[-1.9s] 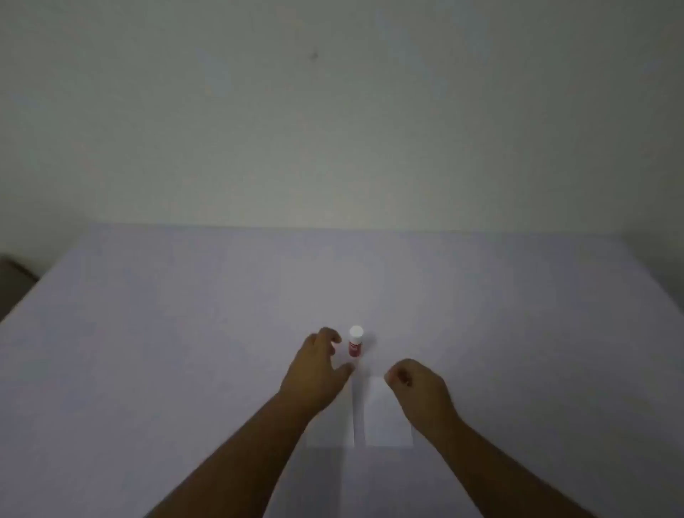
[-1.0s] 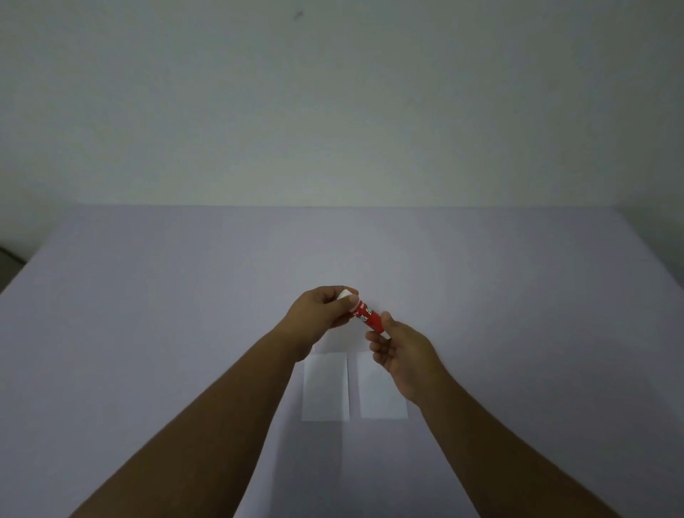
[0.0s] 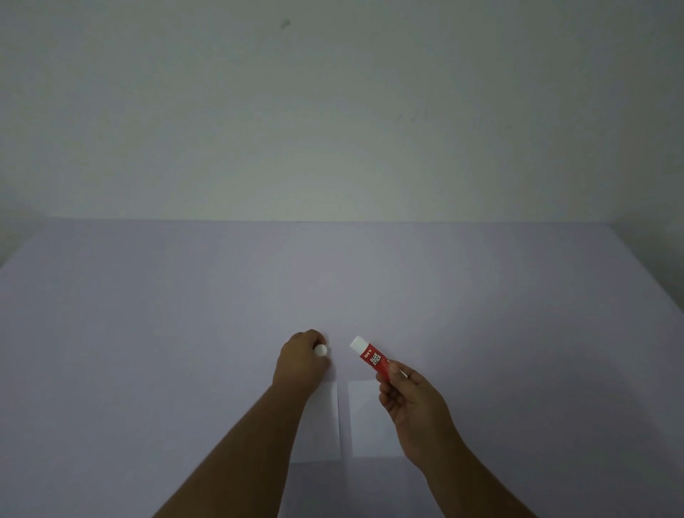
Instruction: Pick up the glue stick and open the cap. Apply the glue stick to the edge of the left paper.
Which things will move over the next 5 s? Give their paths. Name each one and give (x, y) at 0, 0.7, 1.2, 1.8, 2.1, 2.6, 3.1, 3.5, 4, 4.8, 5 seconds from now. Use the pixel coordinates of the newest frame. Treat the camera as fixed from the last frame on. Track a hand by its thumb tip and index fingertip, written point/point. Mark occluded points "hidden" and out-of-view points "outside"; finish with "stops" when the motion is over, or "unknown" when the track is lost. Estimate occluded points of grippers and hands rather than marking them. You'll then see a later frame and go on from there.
red and white glue stick: (375, 359) (369, 356) (368, 361) (368, 365) (369, 367) (368, 366) (363, 361) (365, 361) (384, 362) (313, 410) (316, 393)
left hand: (322, 356)/(323, 346) (367, 349)/(365, 335) (363, 346)/(369, 339) (367, 349)/(371, 344) (369, 350)/(369, 349) (372, 350)/(371, 343) (367, 346)/(369, 344) (367, 348)/(368, 342) (331, 401)/(313, 357) (309, 451)/(302, 382) (309, 451)/(302, 383)
right hand: (389, 365)/(381, 363) (382, 362)/(367, 359) (393, 359)/(362, 393) (390, 377)/(369, 394) (382, 380)/(367, 395) (391, 365)/(359, 406) (378, 371)/(363, 384) (385, 367)/(359, 386) (399, 366)/(394, 366) (307, 413)/(308, 407) (307, 394)/(309, 392)

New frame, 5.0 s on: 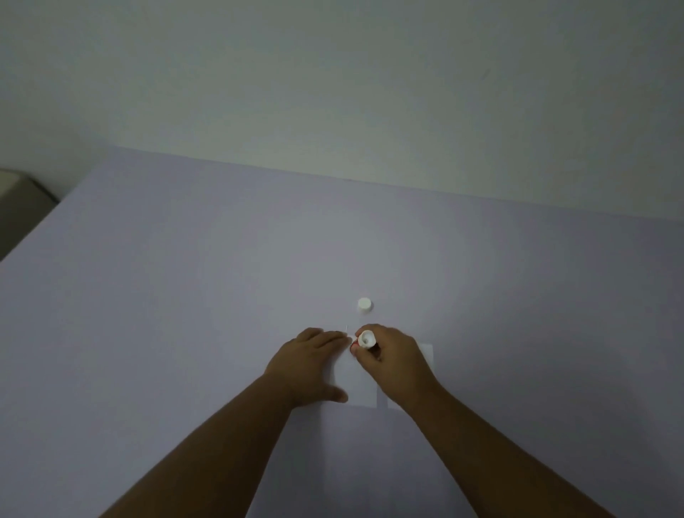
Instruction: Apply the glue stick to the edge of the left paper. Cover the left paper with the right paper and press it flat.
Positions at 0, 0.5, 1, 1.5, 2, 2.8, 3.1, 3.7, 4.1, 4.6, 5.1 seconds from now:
red and white glue stick: (363, 343) (371, 345) (375, 364) (355, 369) (364, 375) (423, 325) (416, 300) (408, 301) stops
small white paper sheet: (352, 372) (352, 372) (352, 372) (352, 372) (352, 372) (352, 372) (352, 372) (352, 372) (352, 372) (352, 368) (372, 353)
left hand: (348, 395)/(345, 333) (348, 395)/(348, 333) (347, 395)/(347, 333) (348, 395)/(346, 334) (348, 395)/(348, 334) (348, 394)/(350, 331) (349, 394)/(350, 331) (349, 393)/(350, 331) (347, 386)/(347, 333) (345, 380)/(346, 334) (342, 351)/(351, 355)
right hand: (355, 342)/(356, 341) (363, 346)/(364, 344) (363, 366)/(369, 366) (346, 369)/(351, 370) (351, 376)/(354, 376) (424, 328)/(418, 324) (406, 306)/(415, 301) (410, 313)/(424, 293) (381, 367)/(381, 388) (380, 358)/(376, 370) (400, 354)/(395, 367)

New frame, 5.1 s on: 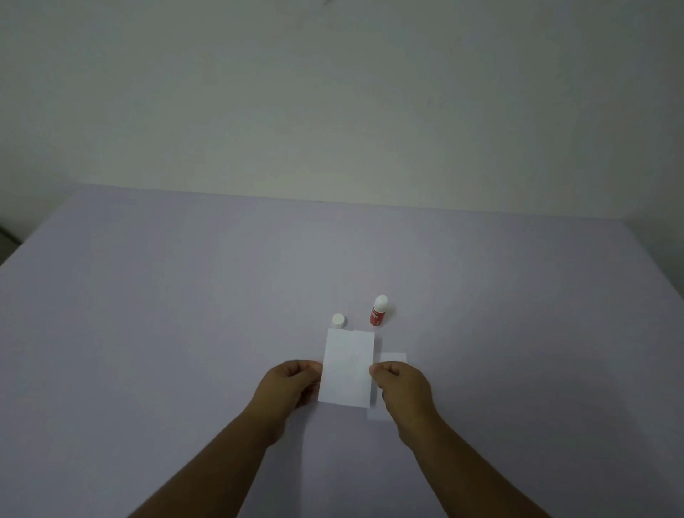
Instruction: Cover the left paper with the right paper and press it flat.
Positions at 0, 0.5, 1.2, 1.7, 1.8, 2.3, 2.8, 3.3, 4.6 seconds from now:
small white paper sheet: (347, 367) (356, 369) (366, 365) (392, 388) stops
left hand: (317, 368)/(326, 371) (339, 367)/(341, 372) (342, 354)/(346, 360) (366, 381)/(365, 396) (366, 381)/(365, 398) (362, 377)/(359, 393) (364, 378)/(364, 391) (370, 372)/(371, 350) (382, 400)/(374, 351)
right hand: (373, 365)/(369, 378) (378, 360)/(375, 357) (386, 362)/(385, 373) (417, 386)/(422, 401) (416, 388)/(421, 401) (412, 383)/(417, 399) (415, 383)/(419, 396) (411, 384)/(420, 394) (398, 433)/(385, 404)

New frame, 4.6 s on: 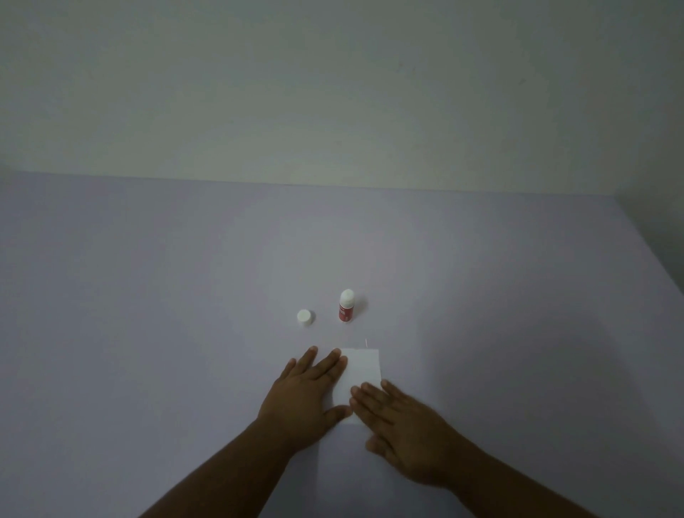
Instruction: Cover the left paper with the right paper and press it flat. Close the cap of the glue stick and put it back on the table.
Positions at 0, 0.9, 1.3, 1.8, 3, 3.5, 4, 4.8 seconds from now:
red and white glue stick: (346, 309) (346, 309) (346, 309) (346, 309) (345, 331) (344, 335) (341, 336) (341, 342)
left hand: (350, 402)/(342, 349) (350, 402)/(342, 349) (351, 403)/(342, 350) (353, 405)/(345, 350) (339, 312)/(349, 312) (329, 309)/(342, 309) (335, 309)/(340, 313) (332, 313)/(340, 317)
right hand: (366, 438)/(355, 405) (370, 427)/(358, 396) (371, 433)/(358, 404) (365, 382)/(362, 341) (362, 340)/(357, 343) (344, 361)/(364, 352) (358, 351)/(357, 353) (364, 349)/(353, 349)

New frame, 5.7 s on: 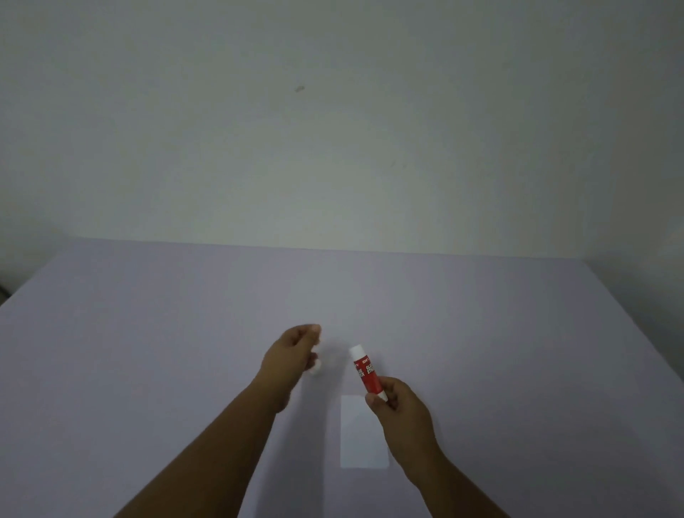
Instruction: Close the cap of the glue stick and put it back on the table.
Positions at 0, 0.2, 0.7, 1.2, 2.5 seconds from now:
white glue stick cap: (315, 366) (321, 363) (335, 355) (347, 356) (363, 358)
left hand: (318, 326)/(318, 328) (318, 361)/(321, 341) (327, 349)/(332, 344) (341, 349)/(350, 343) (329, 378)/(324, 362)
right hand: (365, 393)/(368, 384) (367, 394)/(367, 383) (367, 393)/(364, 387) (367, 393)/(368, 381) (356, 377)/(361, 367)

